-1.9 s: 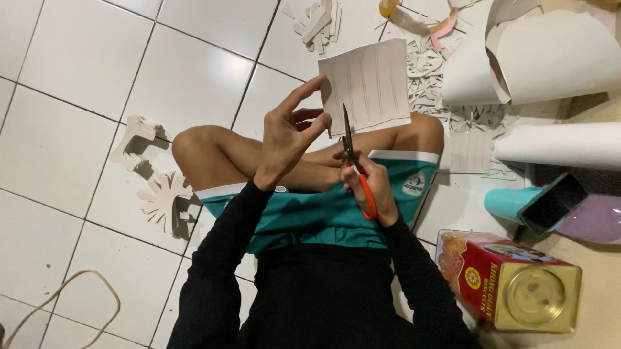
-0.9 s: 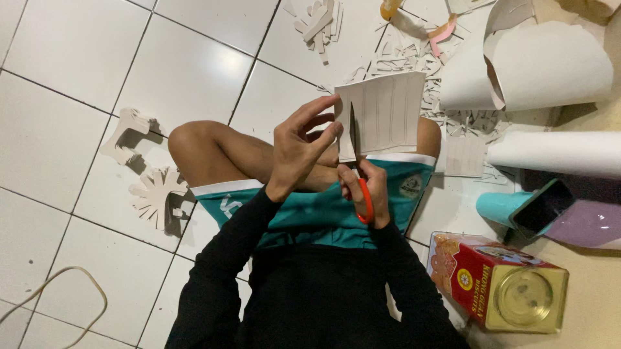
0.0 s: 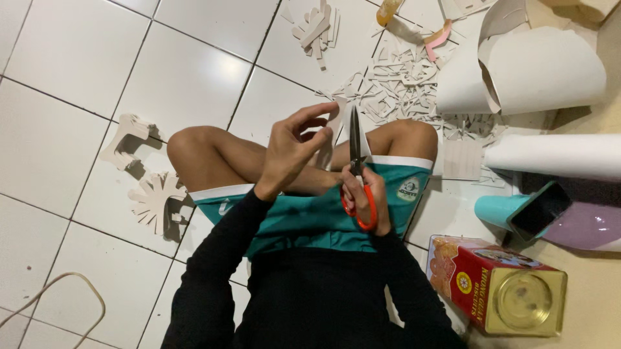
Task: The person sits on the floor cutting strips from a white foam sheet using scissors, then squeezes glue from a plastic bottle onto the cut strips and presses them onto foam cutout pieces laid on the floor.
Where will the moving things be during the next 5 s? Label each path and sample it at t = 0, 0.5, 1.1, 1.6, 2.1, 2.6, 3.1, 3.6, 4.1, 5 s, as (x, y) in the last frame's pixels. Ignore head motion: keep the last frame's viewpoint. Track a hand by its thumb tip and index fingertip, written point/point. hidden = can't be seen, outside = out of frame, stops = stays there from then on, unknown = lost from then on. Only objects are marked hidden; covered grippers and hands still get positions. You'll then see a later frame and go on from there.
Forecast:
orange-handled scissors: (356, 167) (358, 173) (371, 166) (351, 168) (355, 160) (353, 158) (354, 161) (359, 161) (362, 159) (367, 158)
white foam sheet with ruled lines: (343, 115) (312, 112) stops
narrow white foam strip: (335, 126) (324, 135) (315, 138) (317, 92) (338, 88) (338, 87) (343, 94) (350, 121) (355, 141) (348, 154)
left hand: (330, 130)/(333, 104) (309, 141)/(330, 126) (308, 131)/(313, 114) (319, 117)/(320, 104) (340, 117)/(337, 88) (343, 118)/(338, 89) (344, 122)/(340, 88) (349, 131)/(348, 103) (351, 139)/(352, 116) (350, 151)/(358, 129)
right hand: (347, 174)/(343, 180) (348, 183)/(350, 181) (389, 164)/(350, 175) (350, 171)/(337, 171) (348, 160)/(338, 145) (345, 160)/(337, 145) (341, 163)/(339, 167) (346, 162)/(338, 152) (348, 162)/(344, 167) (355, 165)/(351, 164)

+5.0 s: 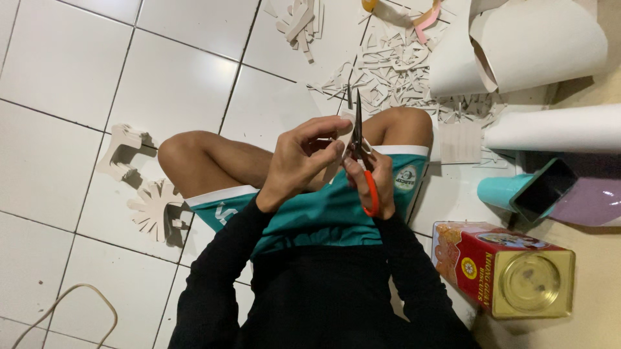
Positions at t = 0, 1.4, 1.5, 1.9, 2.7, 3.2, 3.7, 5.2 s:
orange-handled scissors: (360, 150) (351, 135) (351, 136) (353, 142) (350, 148) (367, 141) (363, 145) (383, 117)
white foam sheet with ruled lines: (302, 110) (302, 110) (302, 110) (302, 110) (302, 110) (302, 110) (302, 110) (328, 105)
narrow white foam strip: (340, 147) (313, 121) (312, 117) (309, 103) (323, 79) (302, 78) (307, 27) (307, 27)
left hand: (340, 145)/(347, 122) (337, 117)/(324, 89) (336, 116)/(320, 85) (332, 113)/(316, 83) (323, 105)/(320, 78) (298, 91)/(299, 78) (287, 19)/outside (301, 130)/(300, 113)
right hand: (347, 158)/(344, 158) (344, 143)/(331, 132) (344, 143)/(330, 133) (343, 145)/(332, 142) (336, 152)/(333, 152) (357, 144)/(352, 153) (356, 146)/(349, 155) (351, 128)/(364, 118)

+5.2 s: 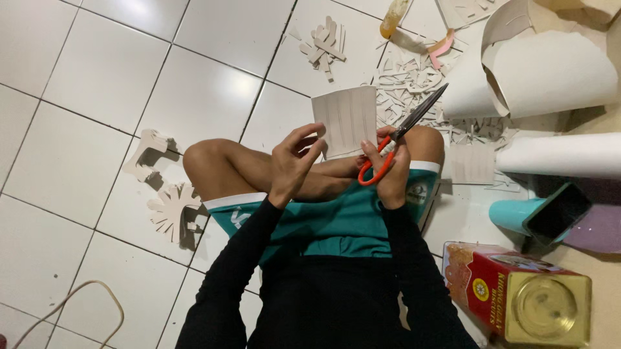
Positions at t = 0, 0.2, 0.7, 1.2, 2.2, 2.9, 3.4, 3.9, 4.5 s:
orange-handled scissors: (398, 134) (370, 158) (345, 162) (352, 164) (359, 170) (368, 166) (371, 157) (370, 158) (365, 157)
white foam sheet with ruled lines: (345, 120) (331, 89) (349, 87) (355, 90) (368, 114) (387, 128) (397, 141) (393, 151) (377, 147)
narrow white foam strip: hidden hidden hidden hidden hidden hidden (359, 164) (351, 155) (328, 143)
left hand: (319, 142)/(319, 126) (313, 116)/(306, 97) (323, 123)/(314, 93) (330, 124)/(321, 94) (333, 121)/(335, 100) (350, 142)/(352, 120) (355, 156)/(359, 133) (340, 150)/(356, 132) (353, 137)/(348, 117)
right hand: (367, 143)/(379, 134) (356, 163)/(368, 147) (340, 175)/(333, 167) (342, 173)/(343, 176) (344, 174)/(341, 177) (355, 173)/(348, 170) (365, 168)/(357, 150) (360, 169)/(353, 164) (355, 164)/(348, 161)

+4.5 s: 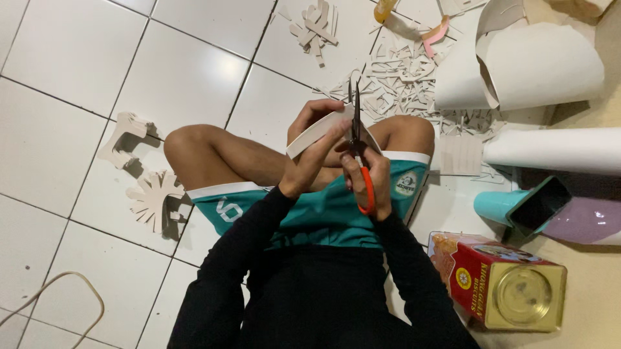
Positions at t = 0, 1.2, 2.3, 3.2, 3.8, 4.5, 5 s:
orange-handled scissors: (356, 147) (358, 152) (362, 158) (366, 157) (373, 150) (360, 164) (342, 152)
white foam sheet with ruled lines: (369, 138) hidden hidden (335, 124) (335, 124) (325, 95) (341, 84)
narrow white foam strip: (318, 132) (323, 99) (350, 108) (344, 105) (317, 59) (317, 43) (317, 43)
left hand: (345, 126)/(340, 105) (340, 121)/(323, 100) (348, 133)/(346, 98) (318, 119)/(337, 105) (307, 76)/(319, 59) (321, 114)/(317, 103) (325, 117)/(318, 84)
right hand: (346, 154)/(338, 151) (348, 159)/(340, 159) (348, 162)/(344, 164) (356, 162)/(350, 156) (363, 149)/(358, 159) (354, 167)/(351, 177) (335, 158)/(332, 158)

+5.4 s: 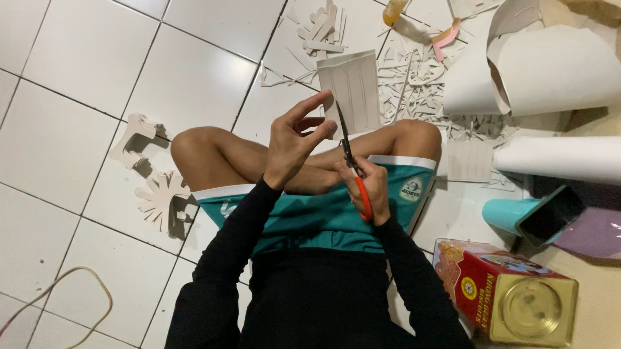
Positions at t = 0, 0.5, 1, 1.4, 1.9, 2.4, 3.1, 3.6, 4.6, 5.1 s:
orange-handled scissors: (349, 158) (355, 161) (353, 164) (360, 162) (366, 152) (349, 148) (355, 149) (357, 151) (370, 148) (368, 146)
white foam sheet with ruled lines: (349, 94) (369, 116) (352, 115) (326, 127) stops
narrow white foam strip: hidden hidden (330, 116) (322, 124) (326, 101) (323, 78) (337, 79) (340, 92) (362, 138) (354, 145)
left hand: (332, 125)/(326, 92) (341, 131)/(336, 100) (316, 126)/(330, 109) (309, 129)/(329, 113) (311, 109)/(309, 99) (328, 105)/(326, 86) (339, 110)/(333, 79) (338, 101)/(335, 74) (358, 133)/(360, 114) (355, 140)/(361, 119)
right hand: (338, 164)/(341, 171) (342, 161)/(339, 164) (346, 174)/(341, 175) (352, 170)/(356, 169) (350, 164)/(359, 148) (341, 151)/(335, 141) (346, 152)/(337, 148) (345, 156)/(340, 158) (359, 148)/(350, 141) (361, 154)/(356, 146)

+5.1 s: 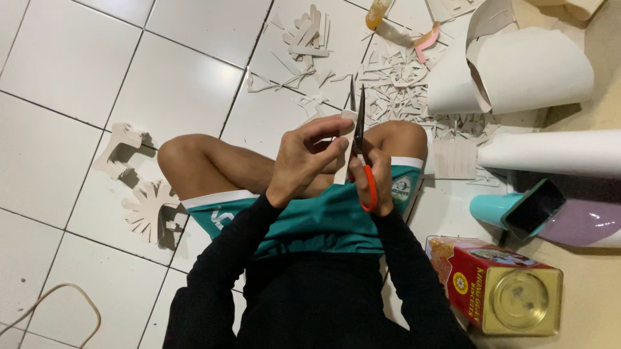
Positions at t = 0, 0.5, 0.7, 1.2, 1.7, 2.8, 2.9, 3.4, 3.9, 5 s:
orange-handled scissors: (357, 148) (357, 152) (355, 152) (346, 146) (348, 152) (359, 155) (366, 155) (372, 159) (365, 160) (335, 154)
white foam sheet with ruled lines: (315, 131) (315, 131) (315, 131) (315, 131) (315, 131) (315, 131) (315, 131) (315, 131) (320, 122) (323, 84)
narrow white foam strip: (343, 147) (334, 136) (322, 135) (314, 132) (310, 111) (321, 92) (316, 85) (302, 55) (302, 55) hidden
left hand: (344, 142)/(349, 121) (324, 133)/(340, 119) (329, 130)/(333, 99) (335, 128)/(333, 115) (330, 125)/(314, 99) (318, 113)/(316, 91) (307, 100)/(309, 81) (291, 92)/(284, 77) (306, 131)/(298, 120) (316, 115)/(309, 89)
right hand: (351, 156)/(345, 149) (348, 162)/(341, 156) (345, 160)/(337, 155) (339, 151)/(329, 145) (338, 158)/(328, 155) (347, 157)/(343, 165) (357, 153)/(349, 161) (364, 160)/(354, 162) (355, 160)/(349, 162) (327, 161)/(321, 152)

